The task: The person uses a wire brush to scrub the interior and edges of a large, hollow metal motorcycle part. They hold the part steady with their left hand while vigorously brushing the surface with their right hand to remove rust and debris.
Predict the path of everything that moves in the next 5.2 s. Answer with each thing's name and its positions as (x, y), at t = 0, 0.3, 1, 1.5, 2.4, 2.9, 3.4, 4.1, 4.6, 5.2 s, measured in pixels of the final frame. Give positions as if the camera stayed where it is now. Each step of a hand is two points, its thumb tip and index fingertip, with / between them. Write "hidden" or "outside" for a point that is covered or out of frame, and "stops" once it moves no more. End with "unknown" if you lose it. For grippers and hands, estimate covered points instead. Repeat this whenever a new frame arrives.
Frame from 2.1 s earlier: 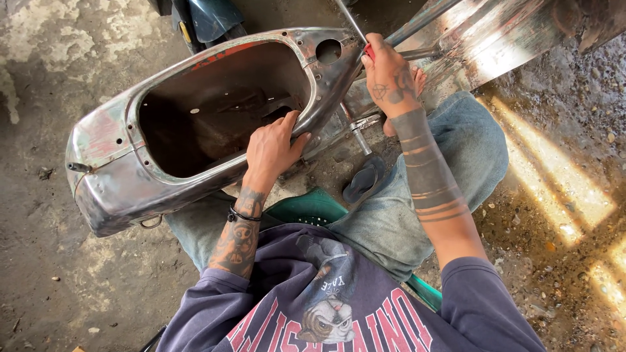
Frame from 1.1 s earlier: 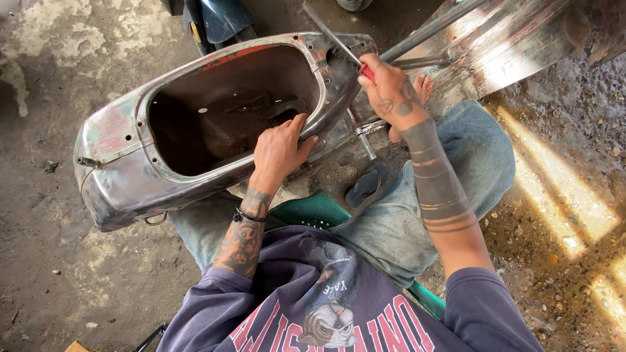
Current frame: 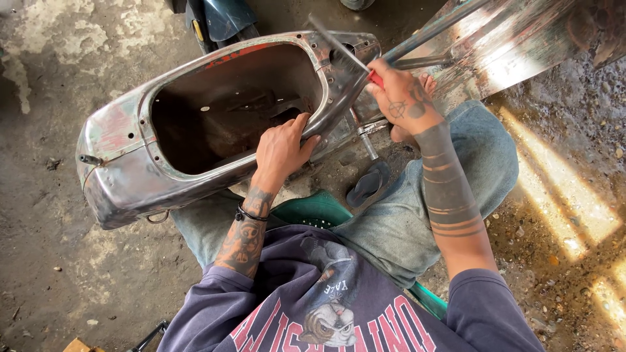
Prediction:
red-handled wire brush: (352, 58) (350, 60) (361, 48) (352, 65) (355, 66) (367, 43) (349, 66) (356, 59) (360, 57) (360, 56)
right hand: (373, 81)/(374, 66) (367, 86)/(368, 70) (370, 86)/(373, 75) (367, 91)/(370, 75) (369, 92)/(373, 79) (375, 78)/(383, 62) (361, 100)/(362, 83) (364, 98)/(366, 85) (378, 85)/(382, 71) (374, 86)/(380, 75)

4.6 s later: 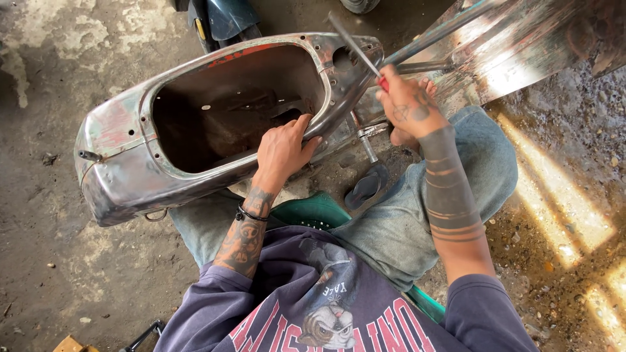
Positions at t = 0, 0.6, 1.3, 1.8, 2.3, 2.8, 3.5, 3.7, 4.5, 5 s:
red-handled wire brush: (366, 60) (366, 58) (372, 68) (375, 59) (364, 75) (379, 57) (376, 63) (380, 56) (377, 64) (367, 89)
right hand: (383, 87)/(387, 74) (379, 89)/(385, 78) (386, 94)/(392, 83) (379, 100)/(381, 92) (380, 102)/(385, 92) (386, 92)/(390, 80) (388, 94)/(392, 81) (385, 100)/(387, 90) (383, 100)/(385, 88) (383, 112)/(384, 108)

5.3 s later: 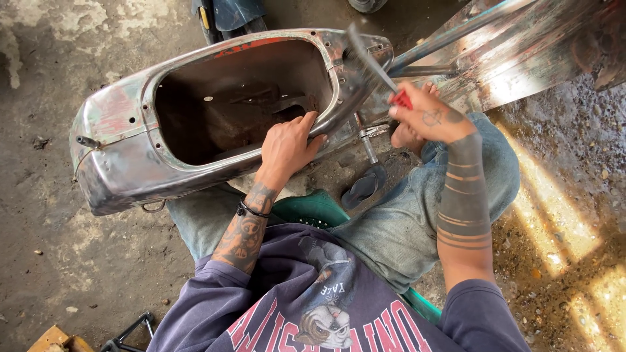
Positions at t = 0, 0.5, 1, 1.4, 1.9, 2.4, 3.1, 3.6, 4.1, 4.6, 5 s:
red-handled wire brush: (383, 75) (370, 92) (381, 77) (379, 78) (360, 69) (350, 87) (352, 79) (354, 85) (407, 39) (424, 46) (394, 68)
left hand: (324, 137)/(314, 116) (324, 136)/(313, 117) (325, 138)/(314, 118) (324, 138)/(313, 119) (325, 137)/(314, 120) (324, 137)/(313, 120) (325, 138)/(314, 120) (324, 137)/(312, 118) (326, 138)/(315, 113) (341, 132)/(348, 90) (337, 139)/(325, 102)
right hand: (393, 104)/(398, 96) (383, 129)/(383, 124) (390, 106)/(396, 97) (387, 108)/(387, 100) (367, 110)/(369, 96) (365, 120)/(365, 112) (361, 115)/(363, 107) (370, 115)/(370, 102) (400, 74)/(410, 62) (410, 82)/(413, 74) (405, 93)/(399, 96)

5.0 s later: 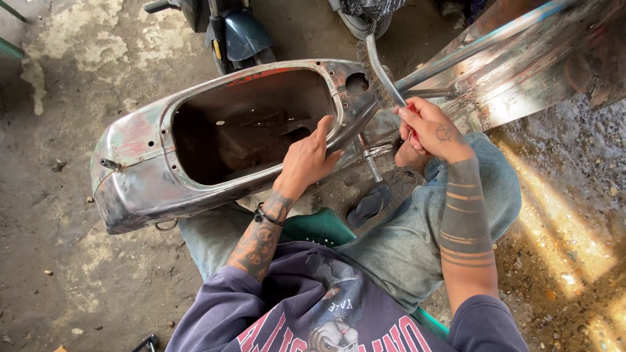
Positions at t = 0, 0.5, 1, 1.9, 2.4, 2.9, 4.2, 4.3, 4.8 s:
red-handled wire brush: (391, 88) (387, 97) (359, 82) (423, 148) (387, 142) (366, 114) (371, 105) (379, 104) (365, 109)
left hand: (339, 154)/(328, 119) (323, 160)/(310, 154) (321, 158)/(309, 152) (317, 161)/(305, 155) (317, 163)/(305, 158) (317, 162)/(305, 158) (296, 171)/(278, 165) stops
right hand: (402, 110)/(397, 113) (415, 138)/(401, 103) (377, 111)/(367, 71) (443, 182)/(430, 147) (402, 177)/(394, 147) (383, 150)/(378, 123) (385, 136)/(381, 109) (396, 133)/(390, 109) (378, 138)/(370, 108)

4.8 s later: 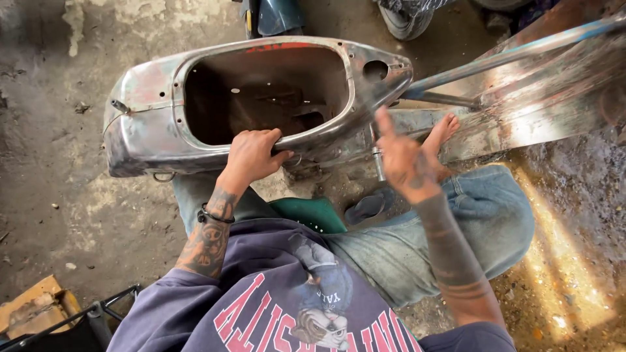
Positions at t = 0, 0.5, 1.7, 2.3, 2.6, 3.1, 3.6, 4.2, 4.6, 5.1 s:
red-handled wire brush: (376, 106) (342, 121) (345, 103) (314, 129) (348, 110) (353, 149) (337, 135) (354, 86) (373, 146) (354, 90)
right hand: (384, 139)/(381, 105) (356, 154)/(354, 121) (348, 141)/(352, 110) (337, 151)/(336, 122) (353, 139)/(354, 109) (363, 181)/(362, 152) (350, 170)/(346, 138) (358, 127)/(360, 93) (384, 179)/(384, 150) (361, 124)/(364, 88)

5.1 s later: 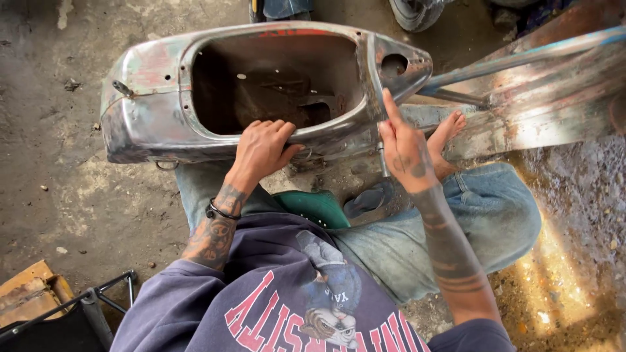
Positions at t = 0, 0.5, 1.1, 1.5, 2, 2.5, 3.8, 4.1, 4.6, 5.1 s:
red-handled wire brush: (379, 90) (359, 132) (352, 119) (373, 83) (364, 89) (334, 111) (383, 84) (343, 112) (437, 93) (420, 101)
left hand: (301, 149)/(289, 135) (302, 149)/(292, 134) (303, 148)/(294, 131) (301, 146)/(293, 129) (303, 146)/(294, 129) (303, 146)/(294, 130) (301, 145)/(289, 130) (302, 147)/(289, 132) (324, 135)/(306, 130) (347, 119)/(340, 117)
right hand: (382, 125)/(390, 89) (370, 165)/(371, 135) (359, 154)/(361, 122) (372, 122)/(385, 88) (370, 127)/(377, 93) (345, 148)/(346, 118) (378, 114)/(386, 86) (352, 145)/(358, 113) (422, 127)/(450, 99) (405, 138)/(432, 105)

